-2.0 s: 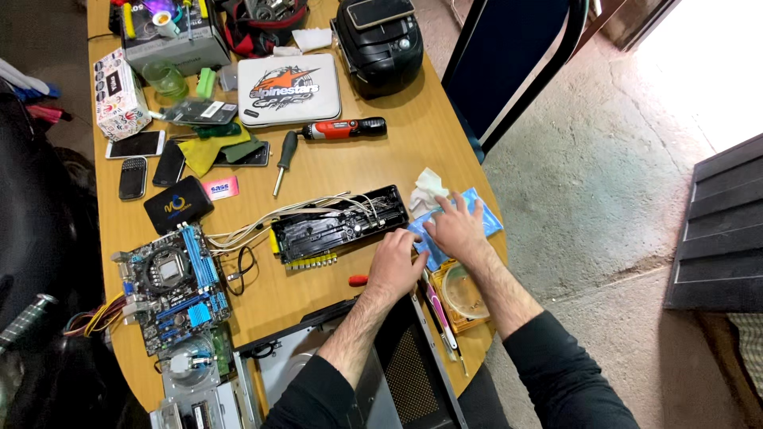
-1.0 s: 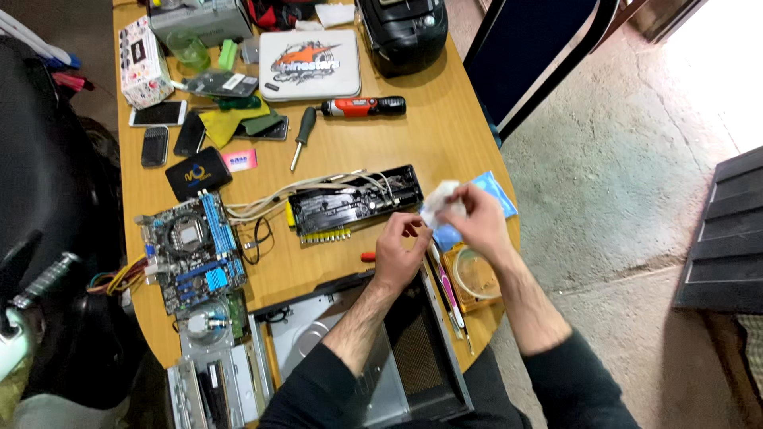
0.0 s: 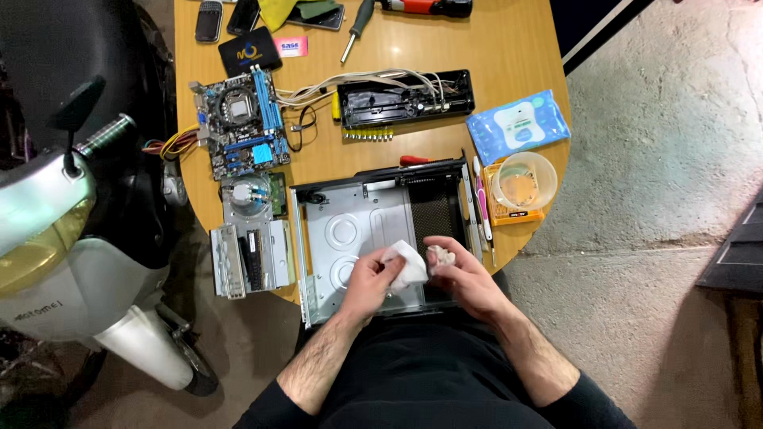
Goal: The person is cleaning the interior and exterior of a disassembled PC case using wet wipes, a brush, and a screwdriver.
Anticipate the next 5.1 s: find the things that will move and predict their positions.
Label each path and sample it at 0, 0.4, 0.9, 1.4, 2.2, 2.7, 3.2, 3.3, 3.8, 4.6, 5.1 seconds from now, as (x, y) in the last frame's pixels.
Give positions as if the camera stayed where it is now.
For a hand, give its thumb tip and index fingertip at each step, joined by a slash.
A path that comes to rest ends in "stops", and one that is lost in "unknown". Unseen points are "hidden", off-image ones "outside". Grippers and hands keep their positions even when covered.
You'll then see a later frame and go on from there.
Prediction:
white wet wipe: (414, 263) (411, 283) (410, 238) (342, 262) (328, 243) (336, 247) (335, 258) (326, 232) (315, 221) (316, 218) (331, 206)
left hand: (405, 258)/(405, 259) (402, 276)/(403, 273) (357, 280)/(355, 279) (324, 273)/(310, 254) (326, 274)/(307, 253) (324, 275)/(306, 251) (306, 277)/(292, 250) stops
right hand: (431, 270)/(423, 240) (406, 280)/(419, 286) (402, 243)/(408, 228) (359, 304)/(339, 271) (364, 269)/(341, 245) (382, 263)/(380, 259) (351, 261)/(347, 263) (347, 231)/(336, 228) (306, 274)/(306, 229) (321, 229)/(321, 222) (326, 224)/(329, 214)

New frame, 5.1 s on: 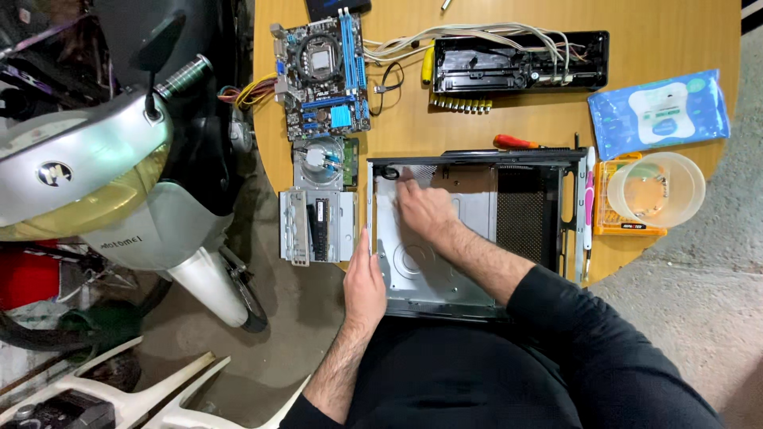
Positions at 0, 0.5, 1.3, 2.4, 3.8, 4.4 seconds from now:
white wet wipe: (408, 182) (397, 213) (437, 184) (391, 189) (390, 235) (412, 208)
right hand: (399, 201)/(402, 189) (402, 247)/(392, 242) (433, 194)/(428, 190) (385, 214)/(387, 196) (390, 251)/(388, 250) (408, 217)/(406, 216)

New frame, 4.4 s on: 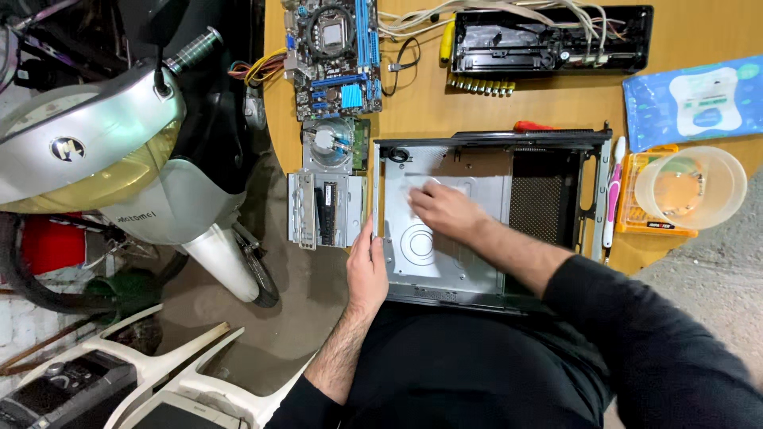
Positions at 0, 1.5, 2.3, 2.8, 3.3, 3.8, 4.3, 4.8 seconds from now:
white wet wipe: (423, 195) (445, 241) (424, 224) (426, 253) (425, 229) (413, 248) (394, 284) (428, 279)
right hand: (419, 205)/(417, 204) (436, 265)/(432, 264) (430, 271)/(404, 254) (438, 289)/(423, 286) (443, 264)/(408, 250) (423, 275)/(403, 273) (396, 287)/(394, 280) (427, 266)/(420, 267)

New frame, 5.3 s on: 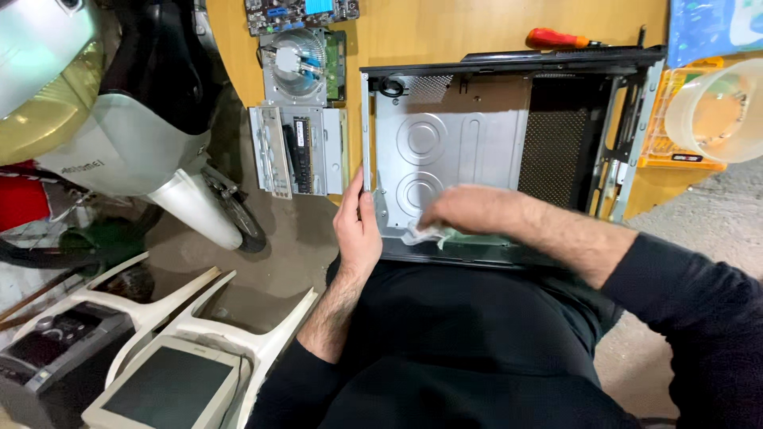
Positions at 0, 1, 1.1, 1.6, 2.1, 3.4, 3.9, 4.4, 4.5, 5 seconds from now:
white wet wipe: (424, 234) (447, 198) (436, 204) (333, 265) (276, 276) (295, 243) (287, 270) (318, 267) (299, 265) (319, 299)
left hand: (364, 195)/(360, 169) (377, 201)/(370, 173) (415, 220)/(402, 195) (308, 266)/(302, 259) (266, 292)/(257, 274) (244, 274)/(241, 260) (285, 276)/(264, 251) (218, 276)/(208, 270) (210, 280)/(205, 277) (333, 298)/(334, 288)
right hand: (446, 224)/(423, 236) (456, 223)/(447, 203) (443, 223)/(434, 212) (329, 252)/(324, 246) (278, 268)/(261, 254) (340, 239)/(342, 244) (283, 288)/(292, 261) (348, 280)/(363, 272) (297, 258)/(305, 247) (326, 297)/(342, 293)

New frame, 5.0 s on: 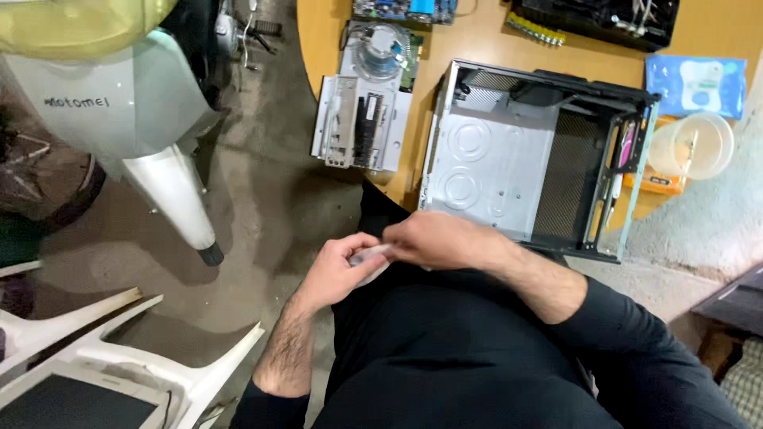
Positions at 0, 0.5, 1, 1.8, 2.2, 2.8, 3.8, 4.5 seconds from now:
white wet wipe: (371, 259) (476, 241) (505, 234) (509, 188) (528, 205) (527, 208) (512, 218) (527, 195)
left hand: (384, 260)/(383, 251) (467, 255)/(455, 211) (478, 212)/(474, 204) (486, 177)/(481, 167) (511, 196)/(519, 189) (516, 206)/(509, 202) (490, 183)/(498, 188) (519, 203)/(484, 148)
right hand: (389, 250)/(397, 253) (477, 237)/(487, 236) (523, 216)/(520, 217) (574, 238)/(580, 233) (549, 189)/(559, 173) (540, 214)/(558, 202) (536, 212)/(541, 202) (533, 191)/(541, 174)

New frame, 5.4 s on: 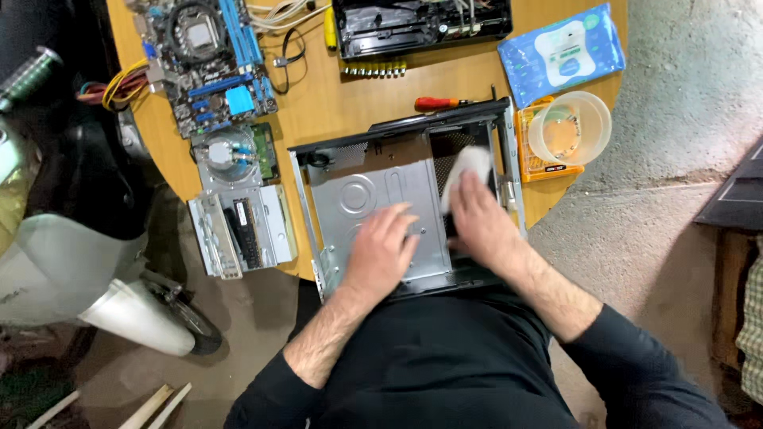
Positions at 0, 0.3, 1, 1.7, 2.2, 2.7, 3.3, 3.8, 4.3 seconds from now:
white wet wipe: (466, 175) (462, 193) (461, 174) (473, 180) (493, 236) (474, 234) (479, 227) (473, 257) (466, 288)
left hand: (417, 236)/(418, 217) (467, 216)/(479, 182) (469, 216)/(476, 178) (474, 204)/(486, 180) (474, 271)/(495, 267) (460, 265)/(470, 260) (392, 290)/(377, 263) (394, 294)/(373, 255) (395, 297)/(373, 250)
right hand: (447, 244)/(451, 188) (494, 226)/(494, 220) (514, 224)/(507, 190) (514, 230)/(501, 197) (516, 233)/(502, 194) (493, 238)/(487, 230) (490, 237)/(492, 242) (485, 271)/(488, 275) (472, 285)/(471, 287)

